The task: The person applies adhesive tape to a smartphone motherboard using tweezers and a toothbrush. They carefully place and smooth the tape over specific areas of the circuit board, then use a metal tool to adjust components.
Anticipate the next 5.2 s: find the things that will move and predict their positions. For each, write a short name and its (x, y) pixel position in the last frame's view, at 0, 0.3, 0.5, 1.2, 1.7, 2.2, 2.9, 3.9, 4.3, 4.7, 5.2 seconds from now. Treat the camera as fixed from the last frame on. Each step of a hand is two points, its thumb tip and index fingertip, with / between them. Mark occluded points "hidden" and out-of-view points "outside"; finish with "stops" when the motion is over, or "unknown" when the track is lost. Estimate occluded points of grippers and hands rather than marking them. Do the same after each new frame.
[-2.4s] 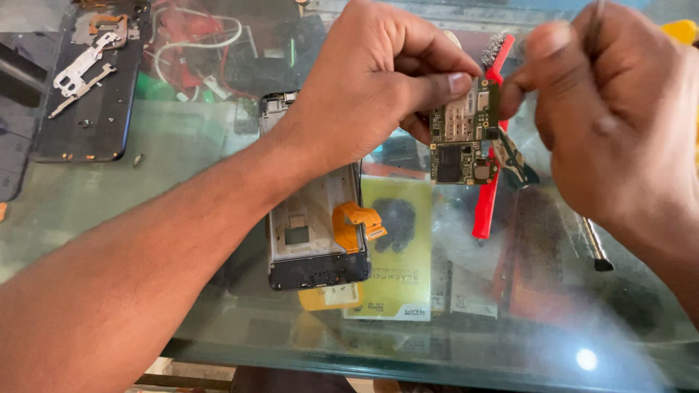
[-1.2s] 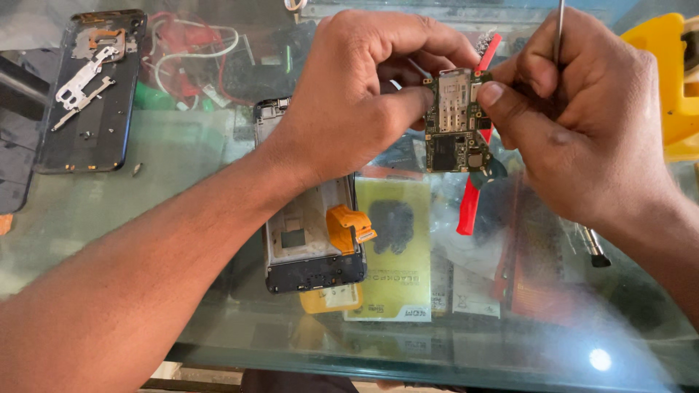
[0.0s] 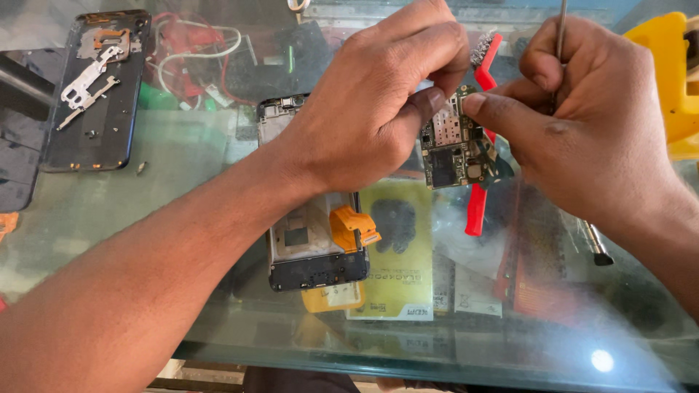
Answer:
green smartphone motherboard: (453, 139) (457, 135) (455, 133) (448, 125) (441, 118) (431, 148) (442, 147) (442, 158) (442, 149) (444, 143) (443, 143)
metal tweezers: (560, 46) (568, 49) (566, 50) (569, 53) (584, 47) (572, 58) (587, 58) (576, 63) (572, 56) stops
small piece of translucent tape: hidden hidden hidden (445, 78) (429, 74) (424, 47) (415, 8) (419, 16) (416, 17) stops
left hand: (426, 98)/(433, 85) (421, 98)/(429, 93) (421, 97)/(435, 84) (417, 69)/(422, 66) (409, 61)/(404, 61) outside outside/(405, 16) (396, 2)/(417, 34) outside/(412, 26) stops
right hand: (473, 101)/(544, 90) (479, 96)/(553, 89) (478, 92)/(551, 84) (478, 87)/(551, 88) (487, 82)/(563, 88) (475, 120)/(550, 114) (488, 114)/(553, 117) (485, 127)/(548, 112) (488, 121)/(548, 107) (487, 116)/(549, 106) (485, 113)/(546, 108)

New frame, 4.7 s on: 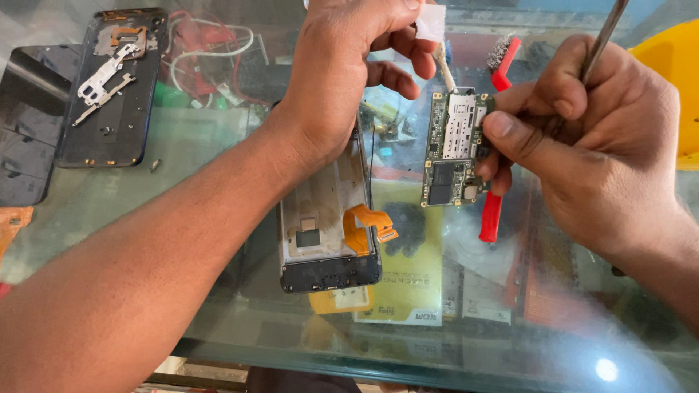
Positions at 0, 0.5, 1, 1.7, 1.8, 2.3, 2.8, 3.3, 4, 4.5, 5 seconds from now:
green smartphone motherboard: (455, 147) (455, 147) (455, 146) (448, 176) (445, 185) (431, 210) stops
metal tweezers: (590, 63) (588, 62) (589, 62) (546, 211) (527, 227) (643, 143) (592, 53) (526, 77) (528, 68) (527, 69) (523, 79)
small piece of translucent tape: (430, 23) (430, 24) (431, 24) (431, 24) (430, 23) (434, 25) (467, 141) (471, 126) (475, 119) stops
left hand: (406, 3)/(426, 31) (406, 2)/(426, 31) (408, 4)/(425, 30) (408, 2)/(425, 28) (408, 3)/(425, 31) outside/(436, 37) (459, 129)/(448, 129) (458, 115)/(454, 120) (466, 100)/(461, 105) (463, 111)/(451, 117) (465, 118)/(443, 122)
right hand: (501, 120)/(565, 112) (499, 118)/(562, 114) (501, 119)/(560, 115) (461, 174)/(537, 190) (470, 189)/(522, 192) (535, 179)/(534, 160) (544, 77)/(510, 99) (487, 128)/(497, 121) (497, 117)/(498, 115) (486, 123)/(493, 92) (489, 118)/(501, 109)

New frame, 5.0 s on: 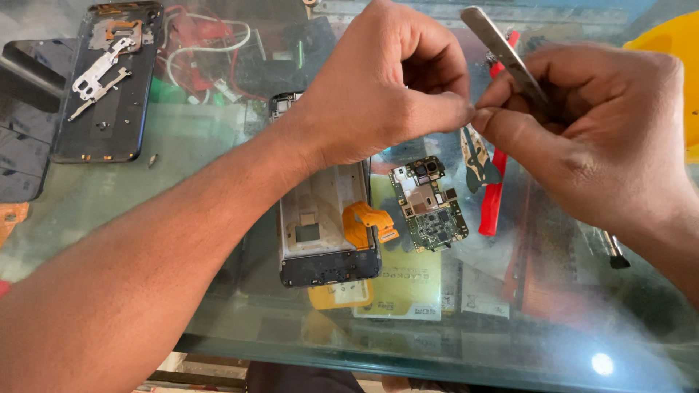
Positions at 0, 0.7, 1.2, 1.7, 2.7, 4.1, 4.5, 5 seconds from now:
metal tweezers: (520, 72) (525, 81) (555, 47) (545, 44) (613, 58) (595, 130) stops
small piece of translucent tape: (473, 114) (468, 113) (485, 89) (482, 80) (472, 68) (463, 73) (466, 81) (471, 90)
left hand: (462, 111)/(440, 115) (479, 70)/(463, 110) (477, 71)/(457, 96) (455, 63)/(469, 79) (462, 84)/(446, 65) (467, 88)/(461, 76) (475, 88)/(466, 76) (468, 89)/(465, 82)
right hand: (486, 111)/(498, 103) (495, 97)/(513, 95) (506, 75)/(516, 75) (515, 73)/(515, 64) (587, 58)/(593, 60) (518, 113)/(550, 98) (511, 112)/(538, 101) (518, 118)/(539, 106)

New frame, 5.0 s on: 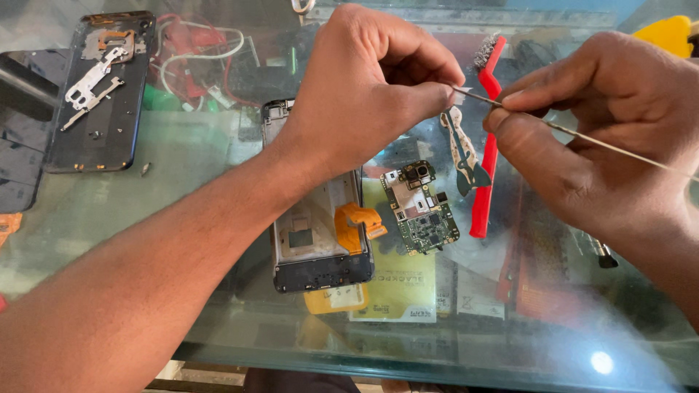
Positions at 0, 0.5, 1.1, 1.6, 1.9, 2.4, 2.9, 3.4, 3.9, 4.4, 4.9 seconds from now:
metal tweezers: (577, 134) (561, 163) (614, 115) (612, 104) (609, 105) (590, 102) (590, 112) (595, 109) (611, 99) (616, 104) (615, 106)
small piece of translucent tape: (459, 94) (476, 92) (469, 77) (466, 96) (462, 114) (464, 131) (459, 126) (463, 120) (476, 102) (473, 106) (473, 107)
left hand: (455, 93)/(453, 86) (491, 84)/(500, 86) (461, 83)/(464, 55) (468, 110)/(456, 60) (470, 122)/(463, 60) (430, 141)/(439, 106) (415, 156)/(431, 129) (417, 157)/(443, 113) (447, 143)/(454, 88) (462, 152)/(474, 84) (455, 141)/(472, 78)
right hand: (504, 121)/(524, 109) (479, 104)/(500, 91) (503, 85)/(528, 72) (495, 92)/(536, 65) (493, 106)/(528, 85) (490, 119)/(510, 99) (484, 115)/(509, 103) (486, 109)/(516, 96) (499, 93)/(532, 80) (496, 92)/(524, 81) (500, 94)/(523, 83)

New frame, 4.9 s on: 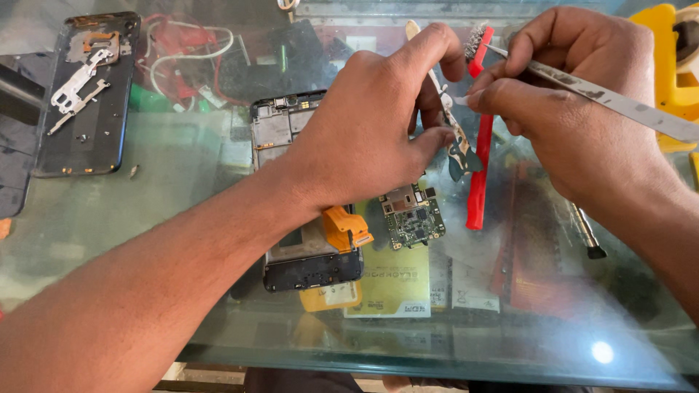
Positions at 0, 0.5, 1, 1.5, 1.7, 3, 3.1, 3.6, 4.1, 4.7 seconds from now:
metal tweezers: (601, 96) (600, 99) (578, 101) (564, 113) (563, 113) (570, 111) (570, 111) (571, 115) (572, 121) (587, 127)
small piece of translucent tape: (461, 100) (460, 101) (462, 101) (457, 106) (454, 109) (451, 110) (450, 113) (452, 114) (450, 120) (460, 109)
red wire brush: (484, 131) (484, 131) (478, 135) (476, 137) (474, 139) (473, 144) (472, 144) (473, 148) (474, 151) (479, 150)
white toothbrush with green finned handle: (448, 108) (448, 108) (450, 116) (448, 131) (448, 132) (429, 120) (439, 134) (440, 138) (427, 123) (434, 122)
left hand: (445, 135)/(458, 71) (444, 137)/(466, 71) (442, 125)/(473, 49) (440, 134)/(473, 55) (430, 131)/(464, 57) (449, 130)/(443, 62) (437, 113)/(452, 57) (431, 137)/(450, 81) (447, 138)/(438, 65) (429, 81)/(447, 59)
right hand: (488, 87)/(510, 75) (487, 85)/(508, 74) (494, 79)/(511, 70) (484, 94)/(502, 80) (475, 96)/(498, 82) (479, 98)/(498, 79) (478, 96)/(496, 77) (474, 101)/(495, 83) (474, 108)/(492, 90) (487, 102)/(519, 80)

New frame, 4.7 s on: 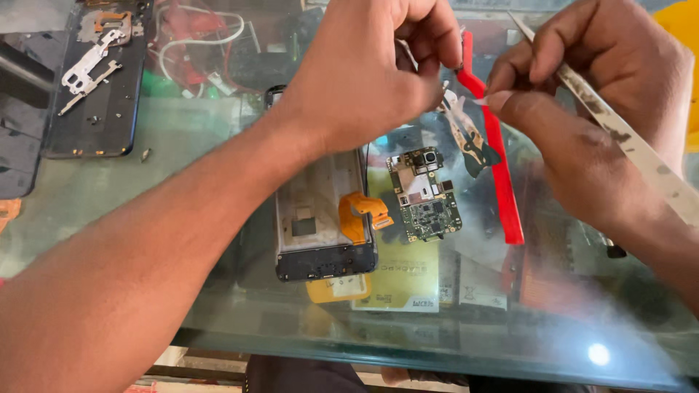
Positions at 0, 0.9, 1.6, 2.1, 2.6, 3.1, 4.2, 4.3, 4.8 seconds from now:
metal tweezers: (612, 122) (619, 98) (619, 100) (616, 103) (619, 103) (618, 101) (576, 144) (572, 146) (568, 174)
small piece of translucent tape: (479, 102) (475, 81) (481, 87) (477, 88) (476, 88) (476, 87) hidden hidden hidden
left hand: (450, 71)/(470, 48) (461, 94)/(469, 77) (470, 91)/(460, 89) (473, 95)/(463, 84) (460, 92)/(448, 100) (457, 94)/(437, 100) (402, 158)/(393, 145) (400, 155)/(384, 144) (407, 161)/(391, 143)
right hand: (507, 95)/(544, 72) (504, 82)/(558, 55) (500, 83)/(555, 59) (498, 87)/(553, 58) (499, 87)/(554, 63) (505, 87)/(558, 59) (495, 146)/(492, 138) (493, 149)/(488, 142) (496, 168)/(478, 152)

